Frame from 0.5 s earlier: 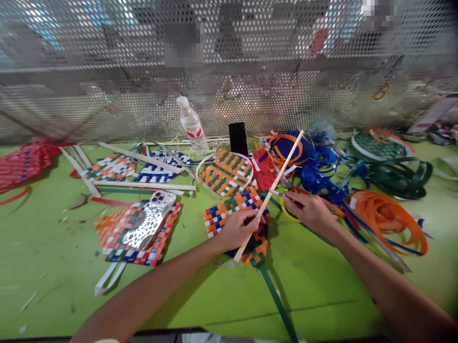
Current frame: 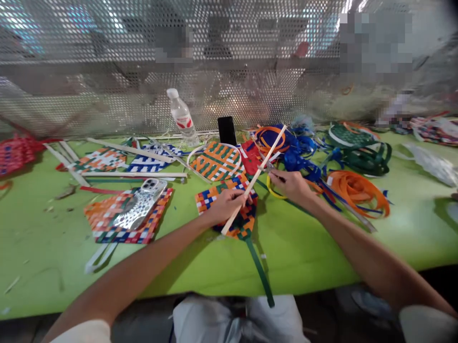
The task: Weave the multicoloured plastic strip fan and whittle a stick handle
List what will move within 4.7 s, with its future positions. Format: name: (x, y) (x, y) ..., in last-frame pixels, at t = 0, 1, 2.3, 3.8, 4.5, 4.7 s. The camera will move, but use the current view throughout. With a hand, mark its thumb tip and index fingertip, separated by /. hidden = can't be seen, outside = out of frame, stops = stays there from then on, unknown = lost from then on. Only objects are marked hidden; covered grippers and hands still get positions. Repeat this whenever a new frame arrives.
small dark-handled knife: (270, 173) (264, 176) (268, 172) (265, 179) stops

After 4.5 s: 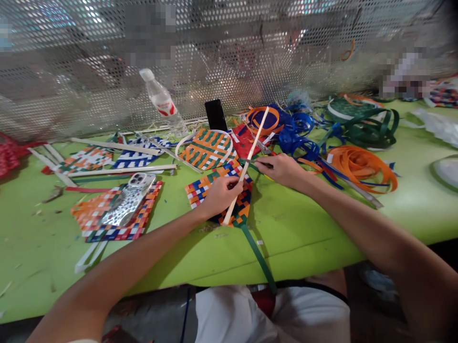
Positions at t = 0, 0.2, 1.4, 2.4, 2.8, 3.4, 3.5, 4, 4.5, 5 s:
long pale wooden stick: (247, 166) (247, 165) (247, 166) (248, 166) (251, 161) (253, 162) (252, 163) (253, 152) (251, 154) (247, 157)
small dark-handled knife: (258, 163) (258, 163) (258, 163) (258, 163) (261, 157) (276, 140) (276, 140) (298, 124) (257, 166) (258, 166)
left hand: (244, 182)/(236, 193) (245, 182)/(236, 194) (245, 182)/(238, 194) (245, 182)/(237, 194) (245, 184)/(239, 194) (244, 184)/(244, 193) (244, 184)/(244, 192) (242, 179)/(244, 188) (243, 179)/(238, 190) (242, 181)/(237, 192)
right hand: (258, 165)/(257, 169) (257, 165)/(257, 170) (257, 165)/(257, 171) (257, 166)/(257, 170) (260, 158)/(259, 162) (278, 144)/(276, 149) (280, 142)/(279, 148) (296, 126)/(293, 135) (256, 169)/(256, 171) (260, 166)/(258, 166)

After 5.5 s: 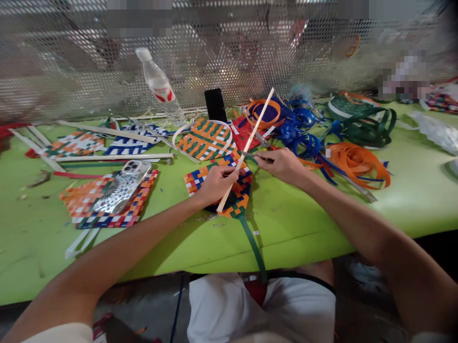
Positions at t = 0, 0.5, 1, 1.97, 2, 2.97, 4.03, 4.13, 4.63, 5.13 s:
long pale wooden stick: (246, 150) (249, 150) (253, 139) (250, 147) stops
small dark-handled knife: (258, 156) (261, 153) (265, 146) (253, 163) (252, 163) (255, 162) (261, 152) (255, 162) (257, 158) (258, 158)
right hand: (261, 155)/(259, 157) (260, 156)/(259, 160) (266, 150)/(266, 155) (256, 162)/(253, 162) (255, 163)/(252, 163) (255, 164)/(252, 165) (260, 158)/(258, 161) stops

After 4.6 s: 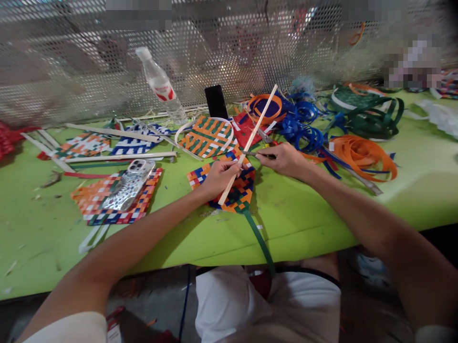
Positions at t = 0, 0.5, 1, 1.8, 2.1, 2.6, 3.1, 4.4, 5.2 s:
small dark-handled knife: (258, 154) (259, 154) (267, 144) (260, 153) (259, 154) (264, 148) stops
right hand: (258, 158)/(256, 159) (259, 157)/(258, 159) (265, 149)/(263, 152) (262, 153)/(260, 156) (260, 155)/(258, 156) (265, 150)/(264, 152) stops

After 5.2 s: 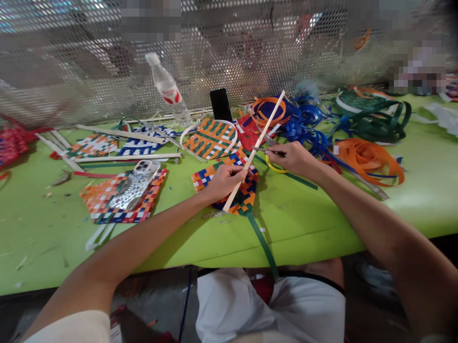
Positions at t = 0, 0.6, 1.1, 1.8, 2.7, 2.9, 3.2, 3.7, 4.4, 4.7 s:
small dark-handled knife: (269, 152) (269, 152) (263, 156) (262, 159) (268, 151) (268, 151) (271, 146) (268, 150) (273, 144) (269, 149)

